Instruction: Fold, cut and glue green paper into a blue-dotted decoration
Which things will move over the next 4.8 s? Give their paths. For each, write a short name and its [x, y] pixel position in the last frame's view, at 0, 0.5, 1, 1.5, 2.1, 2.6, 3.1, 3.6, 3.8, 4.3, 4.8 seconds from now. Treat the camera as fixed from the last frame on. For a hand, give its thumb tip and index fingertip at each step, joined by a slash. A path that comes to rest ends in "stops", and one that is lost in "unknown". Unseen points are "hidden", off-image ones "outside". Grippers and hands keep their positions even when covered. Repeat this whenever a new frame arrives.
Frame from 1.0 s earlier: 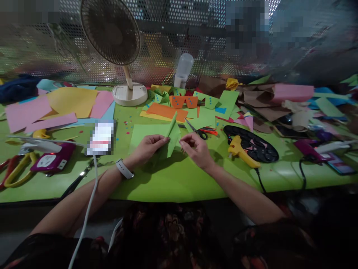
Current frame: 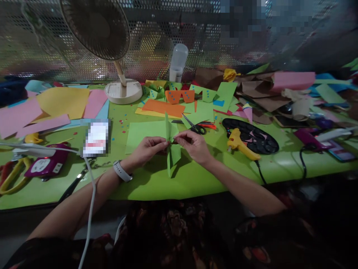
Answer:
left hand: [170, 144]/[169, 148] [173, 147]/[170, 152] [174, 146]/[165, 151] [174, 145]/[165, 152] [173, 145]/[169, 149] [173, 146]/[168, 149] [173, 146]/[170, 148] [172, 148]/[166, 152] [172, 147]/[166, 152] [172, 152]/[164, 155] [169, 150]/[164, 152]
right hand: [175, 140]/[174, 140] [174, 139]/[176, 139] [173, 139]/[173, 137] [173, 138]/[173, 127] [176, 135]/[175, 131] [171, 140]/[176, 144] [171, 141]/[176, 145] [172, 140]/[177, 145] [172, 141]/[178, 144] [171, 150]/[174, 147] [176, 145]/[181, 144]

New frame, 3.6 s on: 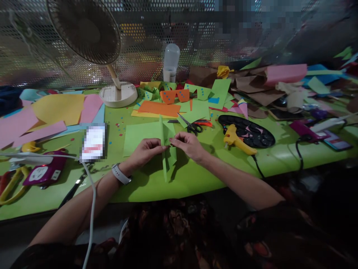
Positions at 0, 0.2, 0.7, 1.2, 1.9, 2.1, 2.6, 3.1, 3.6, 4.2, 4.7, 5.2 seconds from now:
folded green paper: [167, 148] [168, 147] [166, 150] [164, 150] [162, 152] [163, 152] [165, 150] [164, 141] stops
left hand: [169, 148]/[163, 153] [168, 147]/[163, 152] [169, 152]/[162, 155] [166, 150]/[161, 153] [169, 152]/[169, 152] [168, 154]/[170, 151] [165, 148]/[162, 151] [164, 144]/[162, 148] [164, 144]/[162, 149] [163, 144]/[161, 149] [164, 144]/[161, 149] [166, 144]/[160, 152]
right hand: [168, 140]/[174, 145] [168, 141]/[174, 144] [167, 150]/[170, 147] [172, 145]/[177, 144] [167, 150]/[173, 150] [167, 151]/[173, 151] [171, 144]/[176, 144] [167, 146]/[173, 144] [169, 147]/[170, 145] [172, 152]/[166, 151] [171, 153]/[165, 153] [170, 154]/[166, 153]

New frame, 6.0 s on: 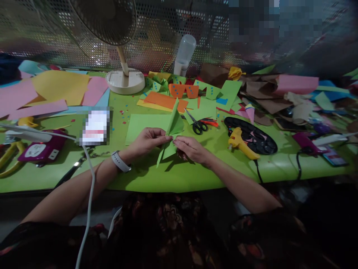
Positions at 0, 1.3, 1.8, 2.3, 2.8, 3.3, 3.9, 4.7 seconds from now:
folded green paper: [171, 135] [168, 135] [165, 140] [165, 140] [166, 140] [168, 133] [169, 139] [171, 141]
left hand: [173, 138]/[165, 144] [168, 137]/[160, 143] [169, 144]/[163, 147] [167, 143]/[163, 145] [164, 142]/[160, 145] [167, 138]/[164, 138] [170, 142]/[167, 144] [168, 143]/[169, 140]
right hand: [173, 142]/[179, 151] [172, 143]/[173, 146] [171, 147]/[173, 150] [171, 148]/[173, 150] [172, 147]/[174, 151] [172, 142]/[174, 146] [174, 138]/[179, 144] [174, 138]/[176, 142]

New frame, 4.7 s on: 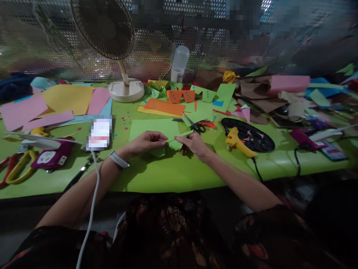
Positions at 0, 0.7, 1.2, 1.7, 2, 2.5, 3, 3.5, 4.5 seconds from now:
folded green paper: [171, 143] [162, 148] [157, 149] [160, 128] [157, 128] stops
left hand: [167, 145]/[169, 142] [158, 149]/[162, 145] [156, 140]/[158, 135] [164, 127]/[169, 128] [160, 126]/[164, 129] [163, 129]/[168, 132] stops
right hand: [173, 140]/[175, 143] [177, 136]/[180, 141] [172, 150]/[174, 150] [162, 139]/[167, 135] [170, 142]/[164, 132] [167, 144]/[163, 143] [164, 138]/[167, 139] [165, 141]/[167, 141] [168, 131]/[172, 136]

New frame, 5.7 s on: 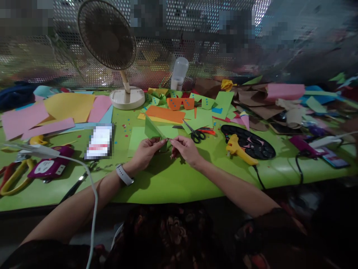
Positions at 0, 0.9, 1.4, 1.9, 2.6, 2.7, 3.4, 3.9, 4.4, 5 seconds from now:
right hand: [169, 141]/[172, 147] [168, 143]/[171, 147] [167, 144]/[171, 146] [167, 145]/[170, 148] [164, 146]/[169, 150] [164, 147]/[169, 150] [161, 151]/[168, 154] [166, 146]/[171, 150] [168, 142]/[174, 147] [167, 143]/[174, 149]

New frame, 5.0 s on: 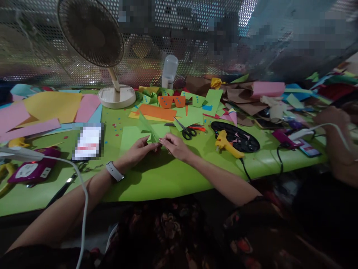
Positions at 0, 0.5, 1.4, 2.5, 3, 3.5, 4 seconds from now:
folded green paper: [151, 131] [152, 129] [159, 123] [150, 131] [153, 133] [153, 133] [159, 134]
left hand: [160, 145]/[159, 147] [159, 144]/[159, 153] [156, 138]/[153, 141] [150, 132]/[148, 135] [152, 136]/[148, 140] [155, 137]/[150, 142] [154, 134]/[155, 141]
right hand: [158, 140]/[165, 146] [157, 143]/[162, 148] [157, 142]/[160, 147] [155, 147]/[158, 148] [160, 153]/[149, 147] [158, 148]/[153, 147] [160, 148]/[154, 144]

